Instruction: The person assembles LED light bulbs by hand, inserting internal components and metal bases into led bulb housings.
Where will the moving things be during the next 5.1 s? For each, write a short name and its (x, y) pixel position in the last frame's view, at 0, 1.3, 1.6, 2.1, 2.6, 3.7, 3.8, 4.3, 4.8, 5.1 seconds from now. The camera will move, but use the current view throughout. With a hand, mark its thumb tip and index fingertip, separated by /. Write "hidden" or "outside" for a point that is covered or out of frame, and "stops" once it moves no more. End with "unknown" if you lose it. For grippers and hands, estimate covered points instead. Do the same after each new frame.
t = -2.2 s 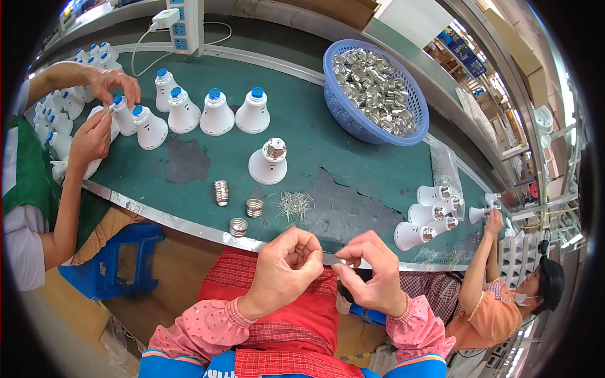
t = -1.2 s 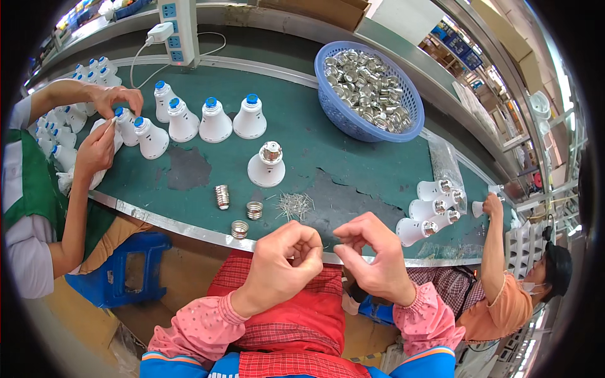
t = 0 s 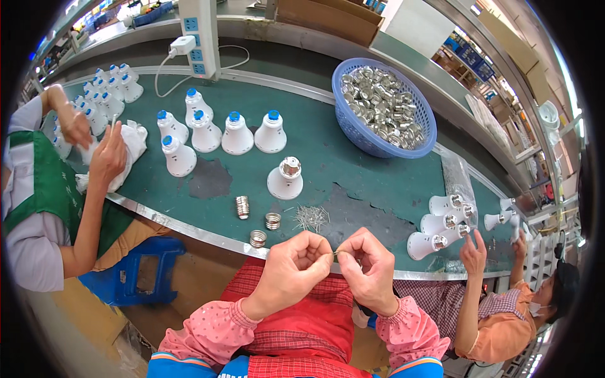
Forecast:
white bulb with metal base: (285, 180) (363, 246) (363, 246) (365, 246) (363, 247) (362, 245) (362, 244) (414, 216) (405, 215) (405, 215)
silver screw base: (242, 207) (242, 207) (242, 207) (242, 207) (242, 207) (242, 207) (242, 207) (242, 207) (250, 205) (254, 204)
thin metal pins: (335, 253) (382, 239) (382, 238) (383, 236) (378, 238) hidden hidden hidden hidden hidden
left hand: (329, 255)/(326, 249) (367, 252)/(373, 228) (370, 255)/(372, 229) (372, 255)/(373, 230) (371, 255)/(373, 230) (370, 253)/(372, 229) (372, 253)/(374, 229) (420, 221)/(418, 200) (280, 238)/(268, 200) (277, 228)/(271, 195)
right hand: (342, 252)/(344, 254) (389, 242)/(391, 240) (388, 244)/(390, 240) (391, 244)/(392, 236) (383, 234)/(386, 233) (388, 229)/(384, 229) (391, 231)/(385, 229) (415, 239)/(417, 228) (352, 241)/(351, 228) (326, 228)/(321, 213)

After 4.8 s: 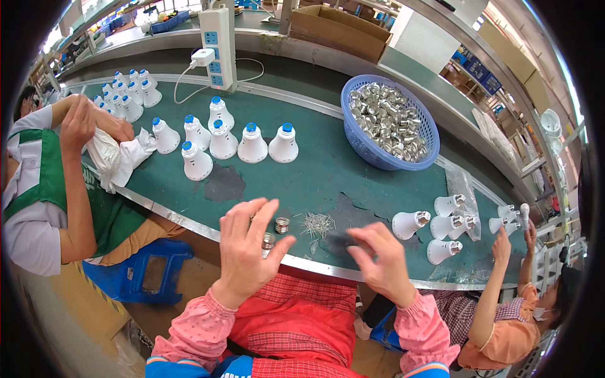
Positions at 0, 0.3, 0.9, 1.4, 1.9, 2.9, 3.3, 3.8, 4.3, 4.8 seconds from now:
silver screw base: (261, 210) (265, 210) (263, 203) (260, 197) (256, 190) (252, 184) (255, 186) (258, 190) hidden hidden
silver screw base: (282, 225) (283, 219) (287, 183) (306, 129) (292, 134) (280, 147) hidden hidden hidden hidden
silver screw base: (268, 241) (264, 234) (258, 222) (253, 212) (241, 207) hidden hidden hidden hidden (208, 219)
left hand: (288, 242)/(279, 206) (285, 233)/(282, 202) (278, 200)/(276, 173) (268, 199)/(265, 177) (264, 189)/(264, 180) (252, 179)/(260, 176) (261, 183)/(266, 176) (265, 190)/(270, 182) (217, 170)/(236, 166) (201, 191)/(223, 190)
right hand: (356, 248)/(355, 235) (332, 235)/(328, 220) (284, 188)/(290, 174) (306, 139)/(305, 123) (298, 138)/(293, 126) (275, 145)/(272, 136) (275, 139)/(269, 119) (261, 143)/(260, 128) (234, 190)/(222, 159) (246, 129)/(232, 110)

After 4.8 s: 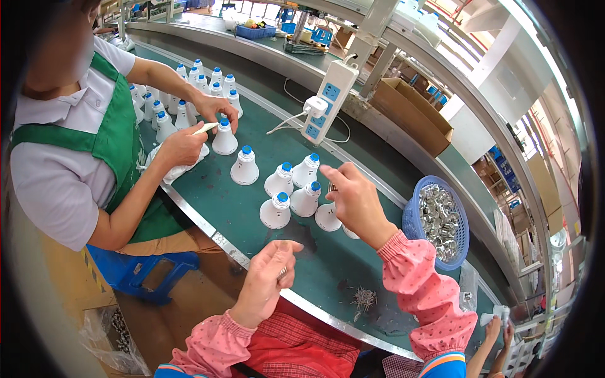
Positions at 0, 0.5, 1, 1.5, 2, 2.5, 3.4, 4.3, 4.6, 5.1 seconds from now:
white bulb housing: (350, 232) (350, 232) (350, 232) (350, 232) (368, 226) (456, 259) (456, 259) hidden hidden hidden
white bulb housing: (304, 200) (304, 200) (304, 200) (304, 200) (314, 197) (365, 240) (375, 253) stops
white bulb housing: (275, 211) (275, 211) (275, 211) (275, 211) (298, 221) (345, 257) (358, 269) stops
white bulb housing: (245, 167) (245, 167) (245, 167) (245, 167) (245, 167) (245, 167) (245, 167) (245, 167) (248, 182) (310, 236)
silver screw base: (283, 272) (253, 238) (262, 192) (285, 197) hidden hidden hidden hidden hidden hidden
silver screw base: hidden hidden hidden hidden hidden hidden (449, 216) (337, 204) (323, 200) (347, 190)
silver screw base: hidden hidden hidden hidden hidden hidden hidden (260, 199) (241, 154) (284, 206)
left hand: (283, 244)/(299, 248) (253, 241)/(259, 226) (266, 198)/(265, 182) (285, 201)/(287, 191) (295, 178)/(306, 180) (360, 227)/(364, 224) (406, 219)/(402, 214) (255, 187)/(262, 185) (239, 146)/(244, 149) (287, 210)/(284, 197)
right hand: (333, 197)/(328, 174) (317, 196)/(314, 184) (325, 196)/(321, 182) (376, 227)/(374, 220) (355, 233)/(364, 208) (437, 227)/(448, 206) (441, 218)/(445, 205) (325, 207)/(322, 200) (324, 196)/(315, 195) (350, 185)/(343, 182)

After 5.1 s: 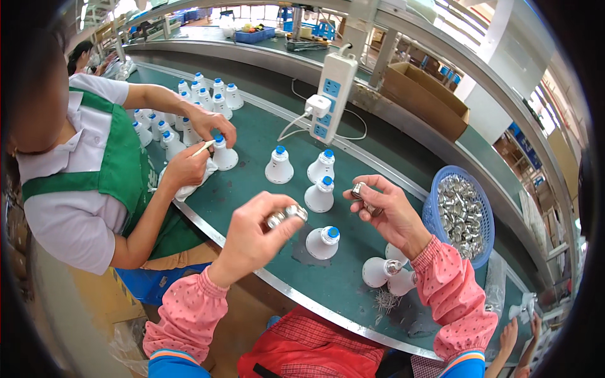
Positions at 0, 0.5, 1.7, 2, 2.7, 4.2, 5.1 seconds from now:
white bulb housing: (279, 165) (279, 165) (279, 165) (280, 173) (276, 167) (290, 234) (290, 234)
silver screw base: (359, 191) (377, 191) (331, 182) stops
silver screw base: hidden hidden hidden (381, 197) (369, 213) (343, 151) (334, 155)
silver screw base: (296, 214) hidden (330, 236) stops
silver screw base: hidden hidden hidden hidden hidden (260, 178) (247, 216)
left hand: (297, 219)/(293, 205) (326, 242)/(329, 232) (272, 156)/(267, 141) (284, 153)/(283, 147) (279, 148)/(276, 145) (266, 185)/(266, 162) (258, 188)/(259, 184)
right hand: (362, 185)/(355, 182) (371, 189)/(365, 189) (334, 186)/(333, 168) (372, 181)/(362, 180) (366, 201)/(349, 202) (341, 158)/(341, 143) (323, 163)/(325, 156)

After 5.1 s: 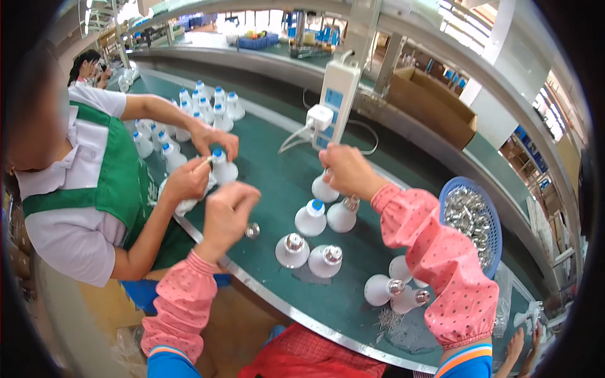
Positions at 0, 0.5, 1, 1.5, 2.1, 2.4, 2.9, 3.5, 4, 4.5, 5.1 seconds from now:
white bulb with metal base: hidden hidden hidden hidden (462, 329) (462, 329) (462, 329) (474, 318) (486, 329) (491, 335) (491, 335)
white bulb housing: (326, 187) (332, 186) (353, 193) (353, 193) (353, 193) (352, 190) (426, 246) stops
white bulb housing: (311, 218) (311, 218) (311, 218) (326, 221) (361, 238) (379, 259) stops
silver screw base: (343, 167) (338, 169) (358, 182) (358, 182) hidden hidden hidden hidden hidden hidden hidden
silver screw base: (251, 230) (269, 227) (305, 199) (324, 207) hidden hidden hidden hidden hidden hidden hidden
thin metal pins: hidden hidden hidden hidden hidden hidden hidden hidden hidden (393, 321) (407, 327)
left hand: (264, 202)/(264, 197) (269, 236)/(270, 216) (304, 204)/(308, 189) (320, 207)/(325, 199) (337, 200)/(340, 212) (344, 181)/(343, 177) (376, 220)/(378, 224) (301, 176)/(305, 175) (343, 307)/(347, 304) (358, 337)/(363, 335) (384, 342)/(388, 335)
right hand: (332, 175)/(334, 168) (336, 178)/(337, 169) (368, 189)/(368, 171) (407, 247)/(408, 229) (410, 353)/(412, 344) (413, 349)/(414, 347) (400, 324)/(406, 315) (443, 324)/(454, 314) (467, 326)/(473, 321) (396, 335)/(396, 327) (411, 328)/(410, 328)

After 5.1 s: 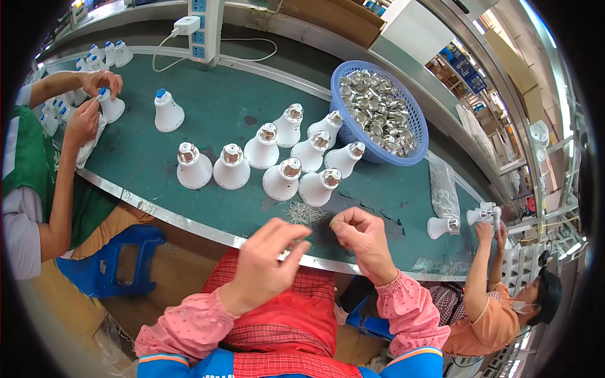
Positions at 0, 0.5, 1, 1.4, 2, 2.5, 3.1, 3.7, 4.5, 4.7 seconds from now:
thin metal pins: (330, 224) (349, 228) (351, 233) (348, 236) (345, 239) (346, 240) (343, 246) (339, 249) (345, 241) (345, 244)
left hand: (304, 244)/(304, 233) (341, 231)/(341, 225) (345, 237)/(345, 231) (339, 240)/(338, 236) (337, 243)/(337, 237) (339, 244)/(338, 238) (340, 247)/(338, 245) (335, 251)/(334, 246) (338, 240)/(340, 243) (338, 242)/(341, 245)
right hand: (334, 224)/(335, 225) (352, 235)/(352, 229) (357, 237)/(360, 232) (354, 242)/(357, 237) (351, 242)/(355, 239) (351, 242)/(354, 239) (350, 250)/(353, 245) (343, 255)/(346, 250) (350, 241)/(349, 236) (349, 245)/(350, 244)

